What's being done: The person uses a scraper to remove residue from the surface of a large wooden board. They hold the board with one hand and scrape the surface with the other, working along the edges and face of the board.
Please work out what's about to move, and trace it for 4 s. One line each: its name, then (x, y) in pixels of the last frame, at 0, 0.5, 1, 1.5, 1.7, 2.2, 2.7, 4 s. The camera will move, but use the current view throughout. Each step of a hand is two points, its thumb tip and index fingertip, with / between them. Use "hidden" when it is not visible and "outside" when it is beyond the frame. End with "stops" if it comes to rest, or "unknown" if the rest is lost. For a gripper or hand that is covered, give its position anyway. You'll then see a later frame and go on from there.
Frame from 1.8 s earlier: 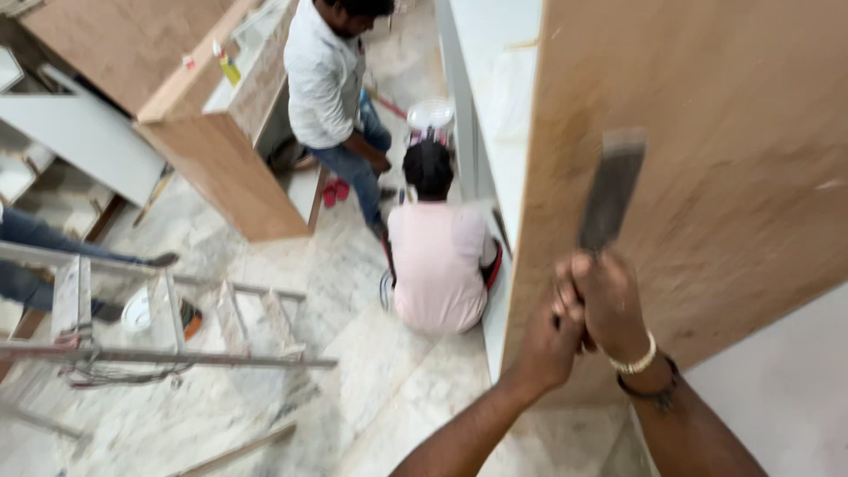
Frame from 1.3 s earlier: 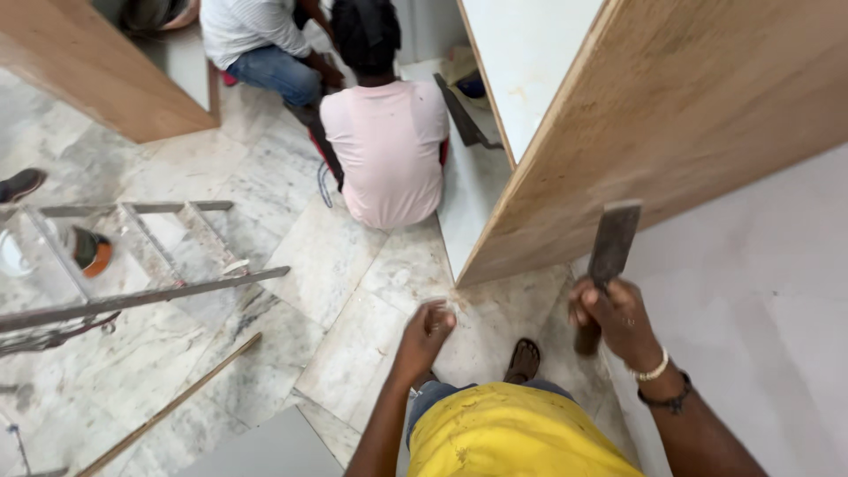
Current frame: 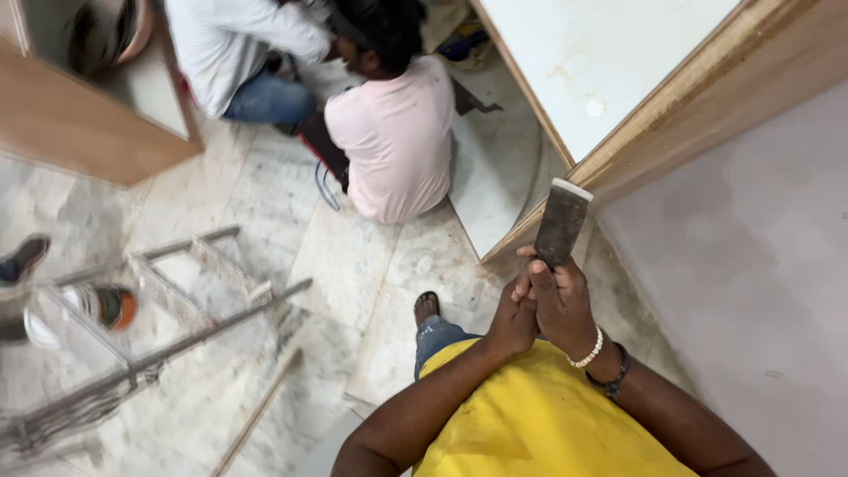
wide metal chisel scraper with dark handle: (553, 254) (549, 278) (666, 291) (709, 276) (725, 270) (763, 257) outside outside
left hand: (537, 287)/(553, 283) (527, 301)/(544, 300) (620, 296)/(605, 253) (611, 244)/(547, 212) (603, 213)/(529, 182) (607, 179)/(534, 152) (558, 141)/(511, 118) (559, 198)/(515, 189)
right hand: (536, 264)/(521, 252) (522, 266)/(516, 258) (580, 242)/(566, 252) (524, 216)/(519, 230) (522, 217)/(519, 231) (685, 178)/(681, 193) outside outside

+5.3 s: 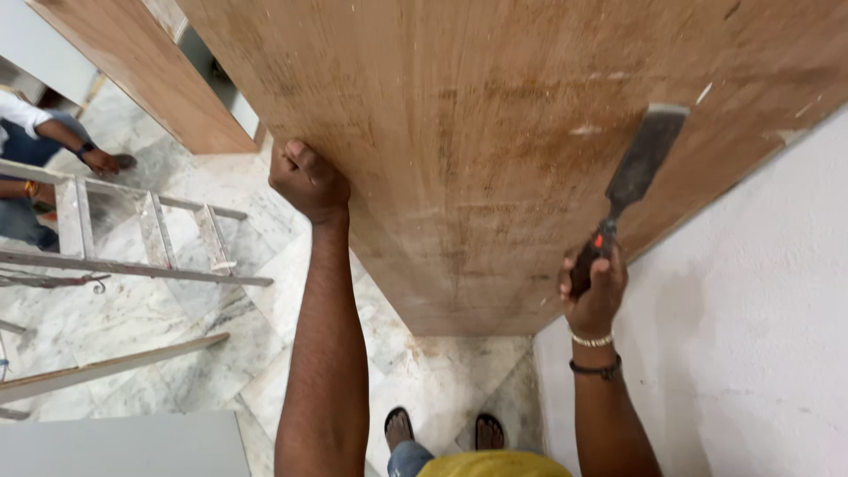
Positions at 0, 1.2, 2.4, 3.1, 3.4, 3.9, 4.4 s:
wide metal chisel scraper with dark handle: (620, 199) (653, 176) (476, 195) (447, 164) (484, 249) (462, 243) (435, 235)
left hand: (294, 138)/(310, 156) (285, 149)/(294, 165) (284, 148)/(303, 160) (310, 146)/(321, 146) (323, 147)/(329, 146) (348, 149)/(348, 146) (335, 141)/(337, 129)
right hand: (615, 258)/(597, 229) (640, 250)/(617, 219) (485, 254)/(477, 224) (440, 248)/(445, 216) (496, 237)/(483, 238) (491, 265)/(489, 265) (399, 291)/(414, 267)

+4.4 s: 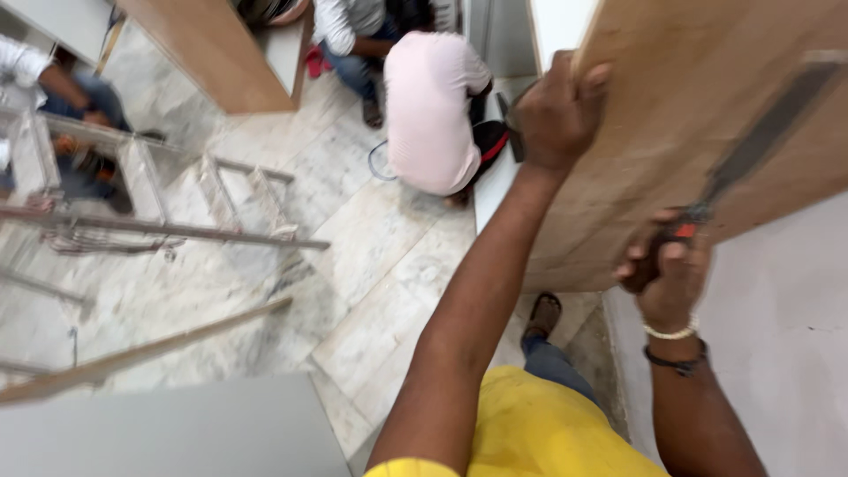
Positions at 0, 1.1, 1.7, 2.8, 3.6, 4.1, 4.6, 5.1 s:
wide metal chisel scraper with dark handle: (722, 179) (675, 175) (652, 161) (725, 218) (706, 210) (702, 203) (701, 202) (704, 196)
left hand: (603, 68)/(577, 56) (591, 74)/(567, 73) (603, 175)/(543, 118) (611, 154)/(556, 92) (631, 169)/(559, 109) (633, 173)/(557, 115) (630, 173)/(555, 117) (625, 172)/(551, 118)
right hand: (673, 246)/(660, 220) (631, 233)/(636, 219) (611, 218)/(614, 203) (670, 269)/(664, 250) (662, 270)/(653, 246) (659, 265)/(649, 242) stops

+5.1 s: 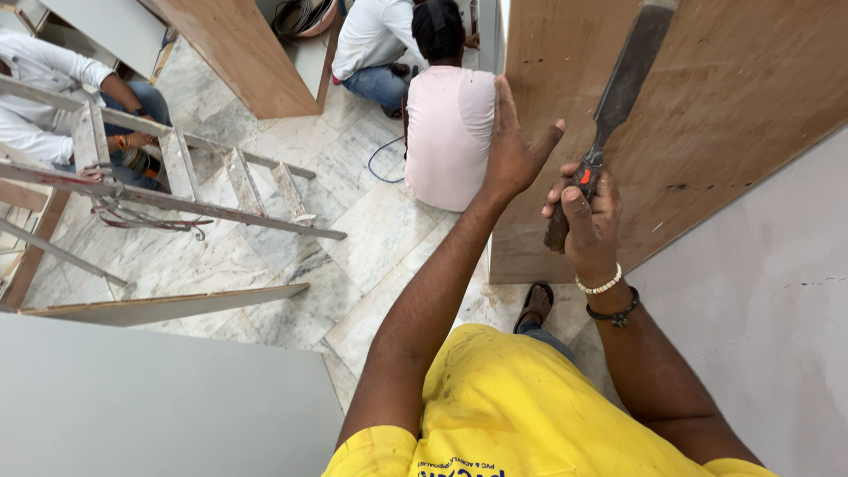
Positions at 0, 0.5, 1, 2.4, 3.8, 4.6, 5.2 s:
wide metal chisel scraper with dark handle: (606, 127) (626, 129) (621, 150) (593, 147) (561, 129) (580, 111) (608, 101)
left hand: (562, 125)/(497, 79) (547, 108)/(504, 71) (523, 104)/(503, 94) (513, 111)/(499, 106) (561, 98)/(583, 126) (581, 79)/(601, 112) (626, 52)/(643, 89)
right hand: (572, 188)/(568, 171) (589, 190)/(585, 178) (575, 202)/(575, 188) (550, 193)/(555, 185) (552, 166)/(544, 153) (559, 156)/(556, 144) (589, 140)/(587, 128)

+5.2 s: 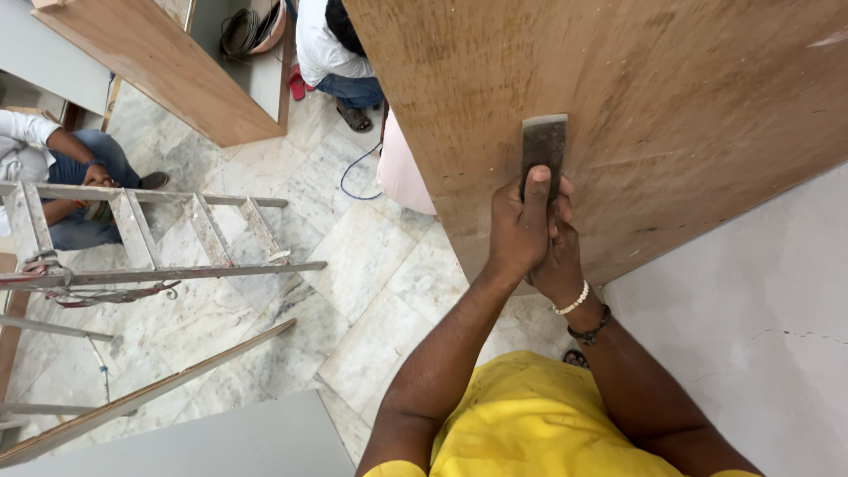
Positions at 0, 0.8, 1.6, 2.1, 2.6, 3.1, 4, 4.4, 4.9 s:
wide metal chisel scraper with dark handle: (539, 192) (498, 150) (489, 160) (621, 205) (671, 218) (637, 224) (686, 169) (697, 156) (738, 115)
left hand: (542, 162)/(569, 187) (492, 130)/(535, 154) (481, 133)/(519, 156) (648, 174)/(660, 202) (714, 188)/(715, 215) (674, 197)/(683, 218) (731, 140)/(738, 167) (758, 124)/(761, 155) (805, 73)/(806, 109)
right hand: (530, 223)/(528, 208) (512, 197)/(501, 196) (499, 202)/(490, 200) (603, 234)/(590, 219) (634, 246)/(627, 234) (609, 252)/(604, 247) (657, 212)/(644, 208) (658, 201)/(638, 206) (694, 174)/(677, 169)

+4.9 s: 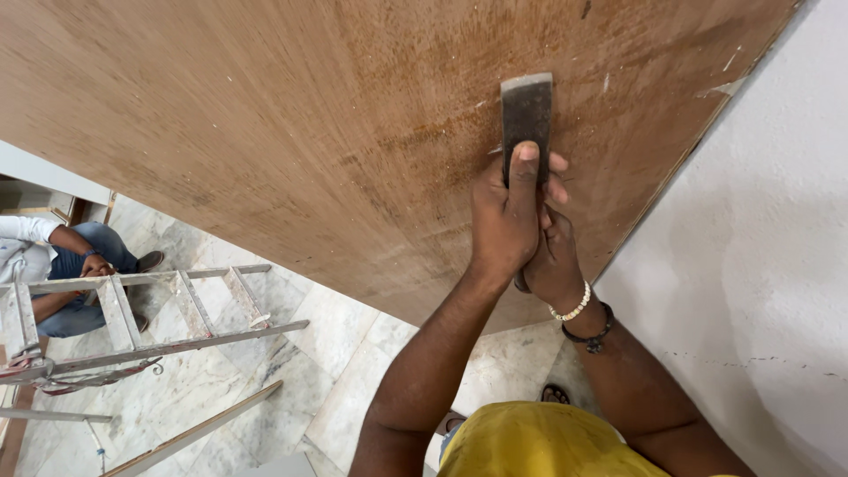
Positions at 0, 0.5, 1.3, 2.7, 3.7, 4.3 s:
wide metal chisel scraper with dark handle: (526, 172) (531, 146) (552, 131) (573, 80) (596, 60) (615, 57)
left hand: (525, 147)/(559, 167) (536, 119)/(568, 139) (557, 86)/(593, 115) (585, 28)/(616, 66) (611, 1)/(642, 41) outside/(662, 37)
right hand: (525, 218)/(513, 215) (534, 198)/(516, 193) (557, 173)/(529, 171) (574, 130)/(544, 144) (599, 113)/(565, 121) (618, 109)/(589, 96)

